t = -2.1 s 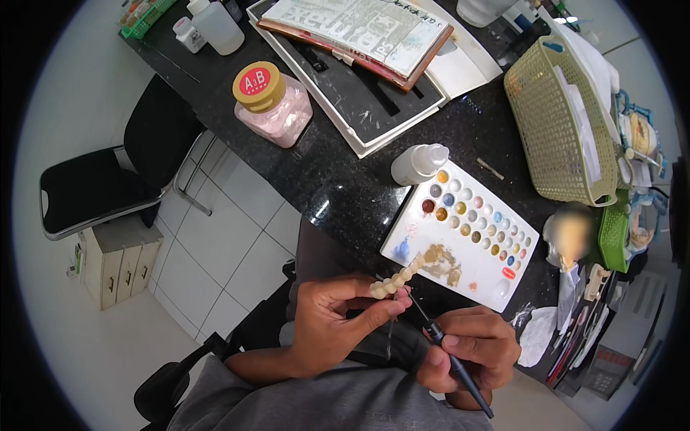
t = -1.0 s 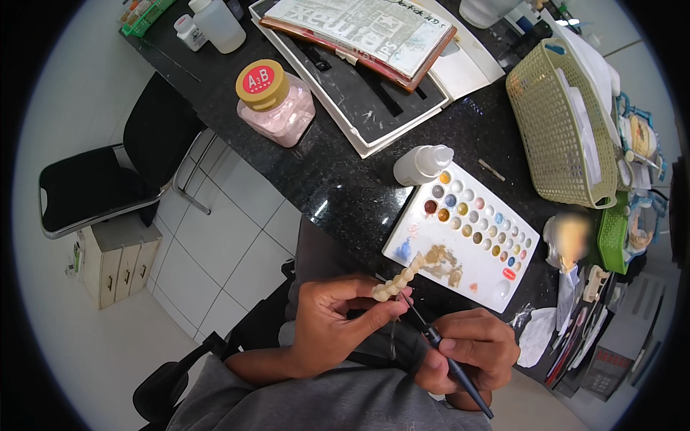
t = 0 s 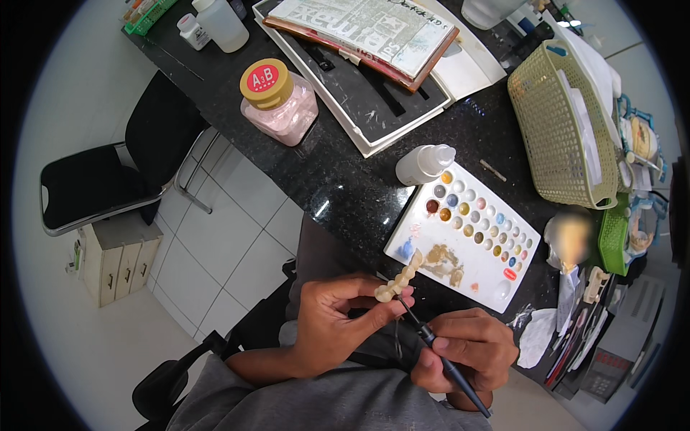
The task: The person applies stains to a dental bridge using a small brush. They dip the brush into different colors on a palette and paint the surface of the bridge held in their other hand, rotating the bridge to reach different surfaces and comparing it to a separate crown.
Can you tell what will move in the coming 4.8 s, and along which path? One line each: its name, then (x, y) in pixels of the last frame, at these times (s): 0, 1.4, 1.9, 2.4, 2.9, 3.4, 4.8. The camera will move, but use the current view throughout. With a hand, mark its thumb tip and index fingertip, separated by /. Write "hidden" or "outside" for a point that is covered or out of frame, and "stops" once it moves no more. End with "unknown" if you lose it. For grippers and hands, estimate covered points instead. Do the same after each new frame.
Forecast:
ivory dental bridge clamped in metal forceps: (401, 281) hidden (402, 279) (401, 281) (400, 283) (401, 282) (416, 304)
small brush with dark blue handle: (443, 357) (439, 357) (437, 361) (454, 353) (447, 352) (447, 352) (494, 352)
right hand: (415, 341)/(441, 337) (411, 346)/(437, 343) (408, 349)/(431, 343) (425, 357)/(447, 350) (420, 341)/(447, 339) (417, 344)/(445, 338) (457, 367)/(485, 350)

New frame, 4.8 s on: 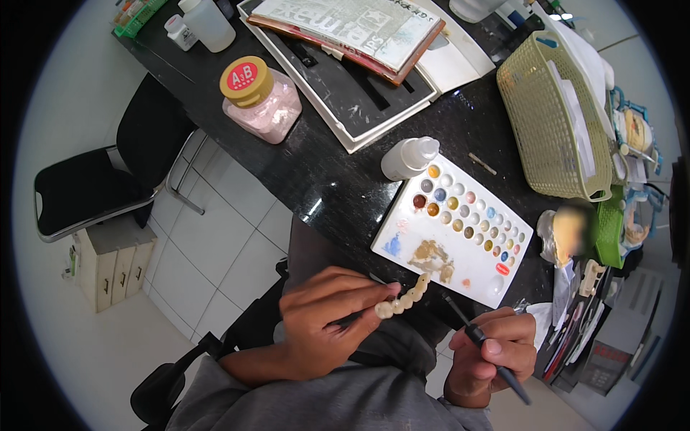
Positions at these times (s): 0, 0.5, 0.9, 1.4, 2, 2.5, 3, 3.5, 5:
ivory dental bridge clamped in metal forceps: (406, 301) (413, 307) (413, 307) (412, 306) (383, 282) (386, 278) (384, 269) stops
small brush with dark blue handle: (486, 349) (464, 368) (461, 367) (465, 365) (451, 354) (455, 354) (448, 346) stops
left hand: (386, 305)/(392, 282) (373, 298)/(384, 279) unknown
right hand: (449, 365)/(476, 347) (449, 366)/(461, 360) (447, 364)/(459, 359) (451, 365)/(466, 358) (422, 349)/(449, 346) (430, 353)/(458, 346) (419, 339)/(445, 334) (413, 337)/(437, 329) (421, 341)/(443, 330)

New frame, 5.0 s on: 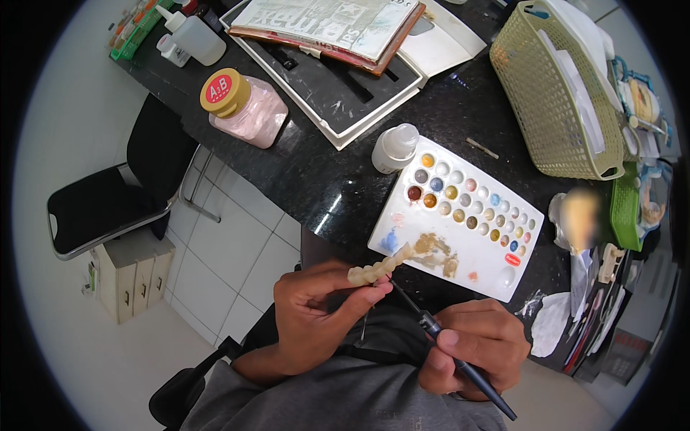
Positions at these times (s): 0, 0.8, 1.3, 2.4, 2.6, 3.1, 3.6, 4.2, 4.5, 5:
small brush with dark blue handle: (450, 347) (453, 343) (452, 345) (457, 349) (465, 346) stops
right hand: (424, 340)/(444, 329) (426, 334)/(448, 323) (424, 333)/(446, 324) (434, 337)/(451, 331) (441, 330)/(463, 323) (445, 335)/(465, 328) (443, 328)/(462, 323) (442, 334)/(461, 323) stops

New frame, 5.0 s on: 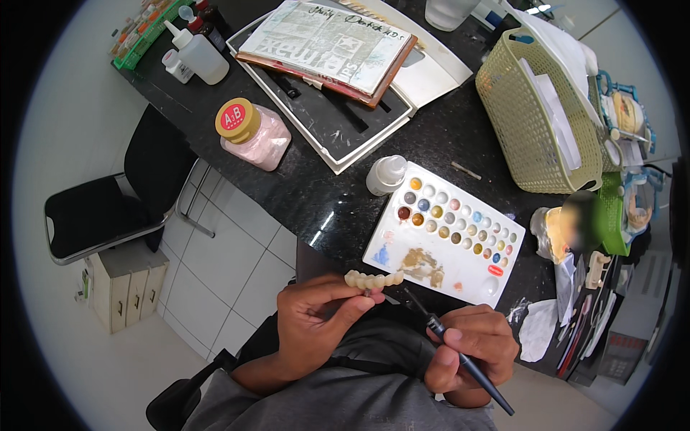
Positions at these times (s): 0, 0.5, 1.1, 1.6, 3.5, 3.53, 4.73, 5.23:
ivory dental bridge clamped in metal forceps: (374, 281) (376, 281) (375, 282) (374, 282) (361, 294) (361, 294) (370, 266) (370, 265)
small brush with dark blue handle: (457, 349) (450, 345) (449, 349) (441, 353) (501, 233) (501, 233) (445, 360) (438, 359)
left hand: (368, 299)/(373, 288) (369, 301)/(374, 288) (370, 300)/(374, 287) (369, 300)/(374, 288) (372, 313)/(371, 300) (372, 312)/(372, 300) (373, 299)/(375, 285) (374, 301)/(374, 286)
right hand: (433, 338)/(450, 329) (427, 335)/(443, 326) (426, 339)/(442, 330) (420, 340)/(434, 334) (443, 228)/(449, 211) (443, 228)/(449, 211) (414, 351)/(430, 339) (407, 339)/(423, 333)

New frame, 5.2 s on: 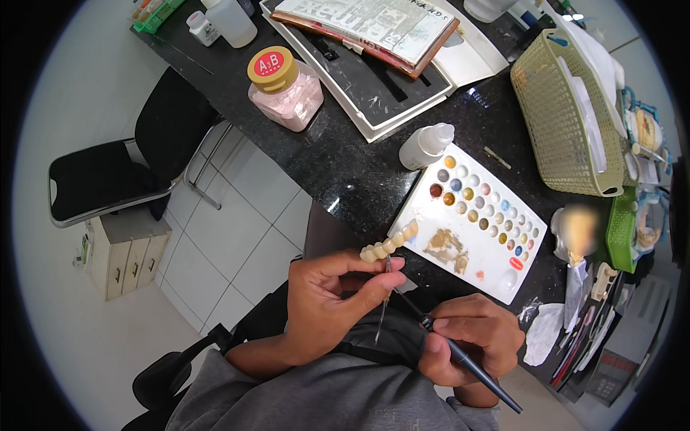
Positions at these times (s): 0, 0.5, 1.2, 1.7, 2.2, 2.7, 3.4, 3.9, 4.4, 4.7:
ivory dental bridge clamped in metal forceps: (390, 245) (391, 249) (388, 258) (388, 259) (382, 256) (384, 287) (386, 296) (423, 297) (454, 285) (460, 286)
small brush with dark blue handle: (455, 350) (475, 334) (458, 329) (457, 328) (530, 317) (544, 187) (539, 198) (592, 343) (514, 370) (512, 382)
left hand: (391, 283)/(392, 267) (389, 282)/(391, 269) (389, 283)/(390, 271) (387, 284)/(391, 268) (382, 281)/(387, 265) (391, 295)/(386, 286) (386, 301)/(381, 290) (419, 316)/(425, 296) (455, 320)/(454, 304) (454, 321)/(452, 303)
right hand: (424, 326)/(442, 321) (443, 327)/(467, 315) (427, 312)/(454, 304) (428, 309)/(453, 299) (505, 318)/(528, 289) (482, 197)/(487, 183) (472, 205)/(480, 192) (573, 348)/(580, 321) (491, 361)/(511, 356) (499, 373)/(512, 369)

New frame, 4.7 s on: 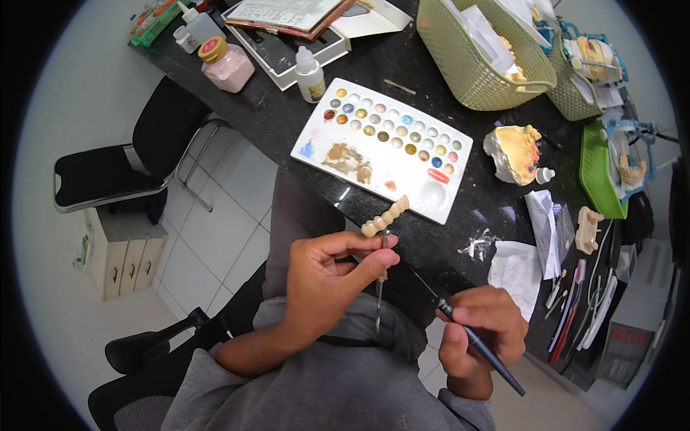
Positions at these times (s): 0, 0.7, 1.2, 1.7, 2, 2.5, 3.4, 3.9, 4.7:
ivory dental bridge clamped in metal forceps: (386, 219) (400, 246) (398, 244) (419, 249) (425, 249) stops
small brush with dark blue handle: (466, 331) (541, 350) (537, 359) (483, 350) (473, 344) (472, 344) (465, 330) (468, 332) (477, 334)
left hand: (385, 258)/(383, 240) (402, 277)/(400, 268) (406, 278)/(398, 268) (416, 282)/(416, 271) stops
right hand: (446, 318)/(460, 310) (522, 331)/(530, 328) (518, 338)/(523, 335) (453, 331)/(474, 322) (450, 319)/(460, 317) (446, 319)/(457, 316) (435, 303)/(453, 297) (439, 309)/(456, 300) (447, 312)/(465, 306)

